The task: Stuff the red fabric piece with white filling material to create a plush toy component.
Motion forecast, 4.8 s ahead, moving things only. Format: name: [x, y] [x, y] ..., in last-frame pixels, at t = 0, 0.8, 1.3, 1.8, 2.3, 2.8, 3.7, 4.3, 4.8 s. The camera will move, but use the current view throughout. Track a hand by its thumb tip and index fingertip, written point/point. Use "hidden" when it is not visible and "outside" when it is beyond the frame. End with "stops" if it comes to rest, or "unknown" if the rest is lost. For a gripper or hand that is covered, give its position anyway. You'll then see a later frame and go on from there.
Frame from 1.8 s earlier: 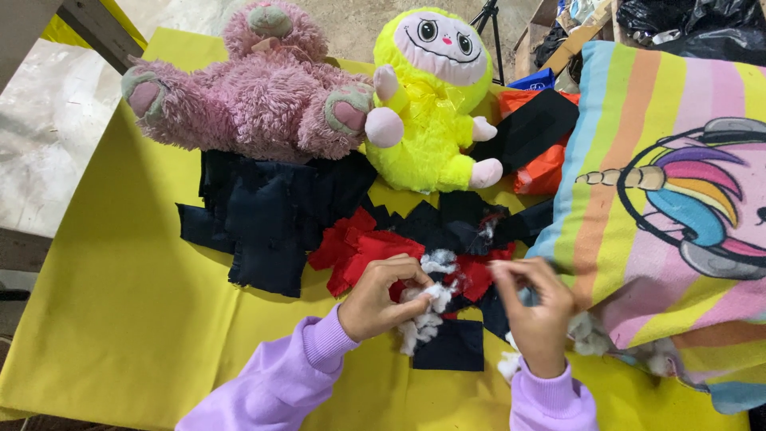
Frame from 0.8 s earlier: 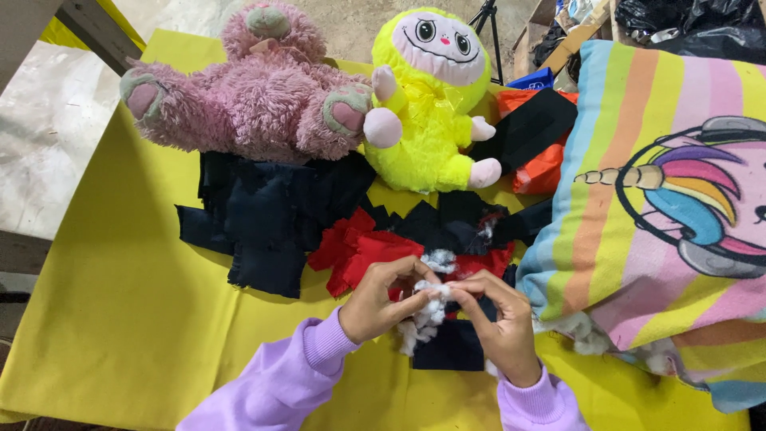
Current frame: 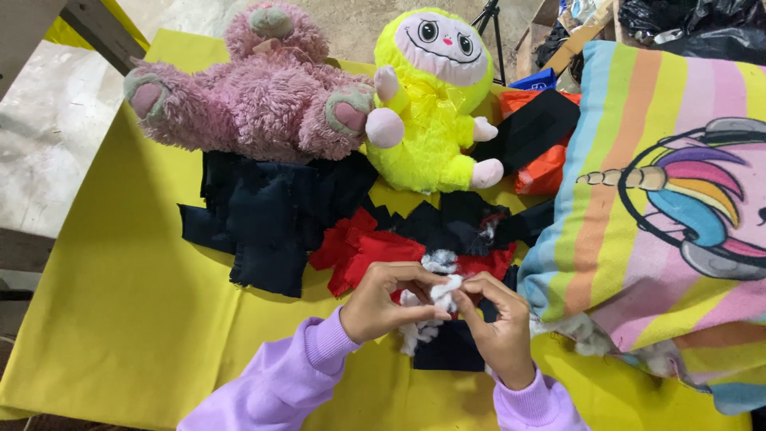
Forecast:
white stuffing clump: [445, 293] [435, 285] [420, 264] [440, 293] [437, 295] [437, 298] [442, 305] [448, 304] [456, 306]
left hand: [446, 316]/[451, 281] [432, 288]/[435, 278] [416, 264]/[418, 263] [435, 291]/[429, 294] [434, 294]/[429, 293] [433, 292]/[428, 291] [438, 290]/[434, 294] [437, 296]/[434, 294] [441, 299]/[436, 299]
right hand: [452, 290]/[454, 299] [452, 289]/[454, 295] [477, 274]/[476, 270] [460, 291]/[456, 273] [468, 288]/[486, 283] [462, 292]/[479, 282] [450, 304]/[461, 296] [457, 301]/[469, 294] [450, 303]/[466, 295]

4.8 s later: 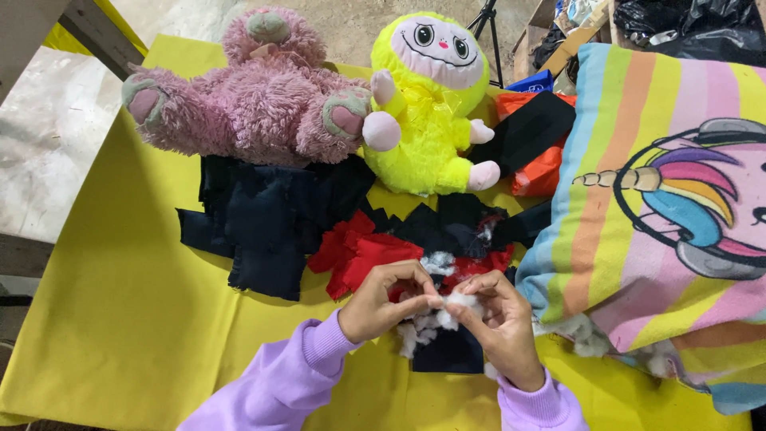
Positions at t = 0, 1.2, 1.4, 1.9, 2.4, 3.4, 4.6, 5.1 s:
red fabric piece: [378, 253] [378, 253] [378, 253] [378, 253] [378, 253] [378, 253] [388, 246] [392, 279]
white stuffing clump: [456, 308] [459, 293] [460, 293] [449, 301] [442, 291] [446, 306] [467, 277] [456, 294]
small white stuffing clump: [437, 263] [437, 263] [437, 263] [437, 263] [437, 263] [437, 263] [437, 263] [415, 244]
left hand: [441, 301]/[436, 300] [433, 285]/[430, 291] [436, 298]/[433, 294] [435, 295]/[430, 292] [426, 278]/[427, 281] [438, 296]/[433, 297] [424, 298]/[397, 277] [410, 261]/[394, 254]
right hand: [450, 305]/[465, 296] [454, 302]/[475, 284] [459, 302]/[480, 287] [454, 304]/[459, 303] [466, 294]/[470, 277] [457, 303]/[463, 298] [464, 289]/[480, 268] [462, 296]/[458, 279]

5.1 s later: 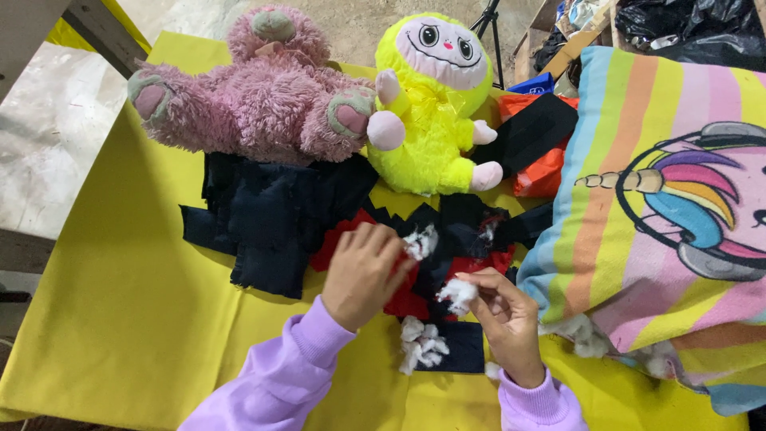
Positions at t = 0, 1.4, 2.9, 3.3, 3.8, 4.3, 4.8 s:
red fabric piece: [396, 278] [418, 302] [439, 282] [435, 279] [440, 279] [435, 273] [430, 277]
white stuffing clump: [458, 295] [465, 300] [456, 318] [456, 314] [459, 312] [459, 300] [458, 299]
left hand: [413, 260]/[397, 253] [413, 275]/[397, 289] [442, 296]/[432, 302] [444, 297]/[433, 301] [443, 298]/[437, 301] [443, 291]/[433, 295] [447, 299]/[436, 300]
right hand: [465, 296]/[461, 280] [463, 301]/[452, 295] [450, 303]/[453, 299] [457, 301]/[459, 300] [458, 296]/[465, 291] [459, 304]/[462, 295] [457, 298]/[467, 300]

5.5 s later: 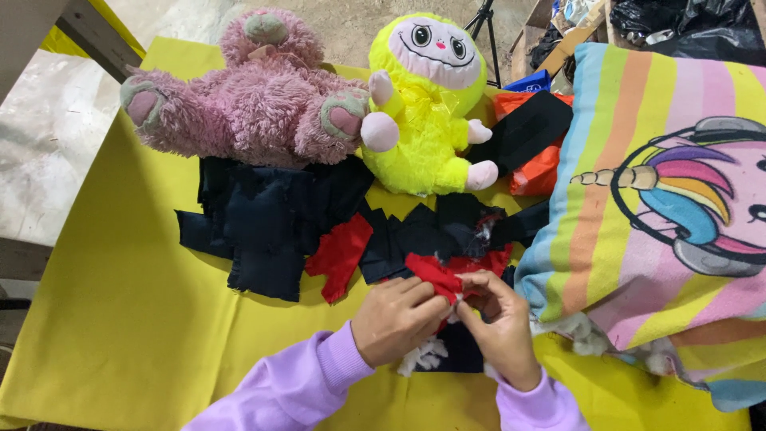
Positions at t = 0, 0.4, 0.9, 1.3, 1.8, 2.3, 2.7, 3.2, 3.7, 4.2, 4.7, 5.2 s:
red fabric piece: [436, 281] [427, 268] [432, 273] [446, 294] [424, 318] [433, 324] [432, 328] [435, 336] [433, 334] [433, 333] [430, 340] [432, 327]
left hand: [446, 303]/[441, 307] [438, 293]/[427, 298] [440, 301]/[442, 297] [447, 305]/[442, 296] [429, 279]/[429, 259] [438, 290]/[437, 260] [440, 296]/[438, 258] [452, 321]/[448, 262] [450, 345]/[454, 271] [444, 315]/[443, 255] [444, 322]/[445, 262] [433, 296]/[431, 286]
right hand: [453, 300]/[457, 283] [454, 302]/[465, 298] [451, 298]/[459, 284] [454, 293]/[449, 291] [440, 314]/[431, 288] [437, 317]/[441, 289] [435, 317]/[434, 285] [438, 314]/[437, 296] [428, 332]/[431, 307] [439, 310]/[441, 298] [432, 325]/[431, 297] [440, 315]/[447, 298]

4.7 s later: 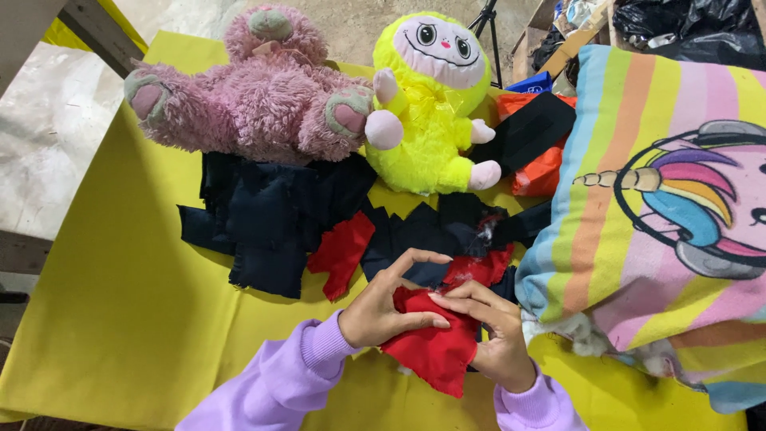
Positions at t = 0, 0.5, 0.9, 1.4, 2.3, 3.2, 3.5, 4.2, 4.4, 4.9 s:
red fabric piece: [432, 340] [434, 327] [433, 335] [430, 308] [359, 248] stops
left hand: [446, 323]/[448, 262] [435, 296]/[433, 286] [439, 320]/[438, 297] [434, 286]/[431, 272] [435, 295]/[431, 277] [443, 305]/[434, 301] [435, 293]/[432, 295] [440, 300]/[435, 300] [437, 298]/[432, 298] [432, 289]/[441, 282]
right hand: [434, 325]/[433, 297] [442, 316]/[449, 299] [447, 307]/[457, 316] [464, 295]/[462, 276] [451, 299]/[458, 292] [453, 298]/[460, 294] [447, 307]/[457, 289] [450, 302]/[453, 299] [456, 296]/[458, 294] [451, 300]/[450, 286]

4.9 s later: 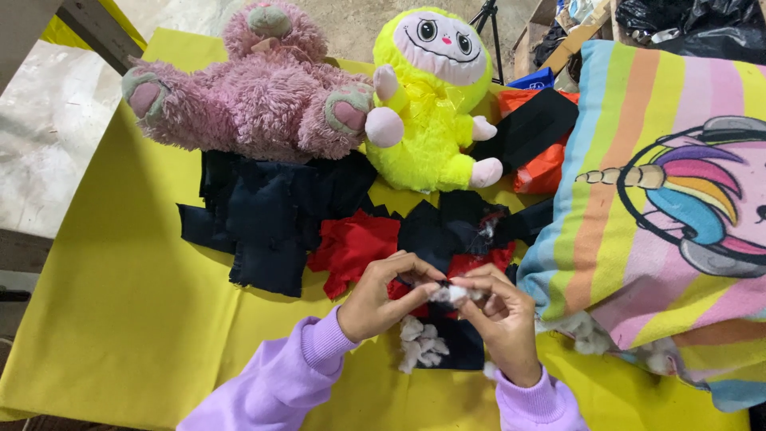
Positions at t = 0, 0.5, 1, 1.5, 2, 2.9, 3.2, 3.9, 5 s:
small white stuffing clump: [452, 293] [444, 300] [446, 301] [437, 290] [434, 289] [442, 292] [452, 286] [446, 286] [445, 285]
left hand: [434, 286]/[443, 279] [437, 295]/[435, 295] [436, 288]/[433, 290] [438, 290]/[429, 290] [437, 295]/[433, 292] [432, 290]/[442, 286] [437, 285]/[447, 272] [422, 261]/[412, 258] [378, 251]/[374, 255]
right hand: [453, 296]/[451, 283] [441, 301]/[441, 295] [459, 289]/[455, 287] [461, 295]/[471, 281] [451, 298]/[456, 295] [445, 301]/[456, 288] [461, 292]/[469, 283] [452, 293]/[459, 283] [450, 292]/[455, 280]

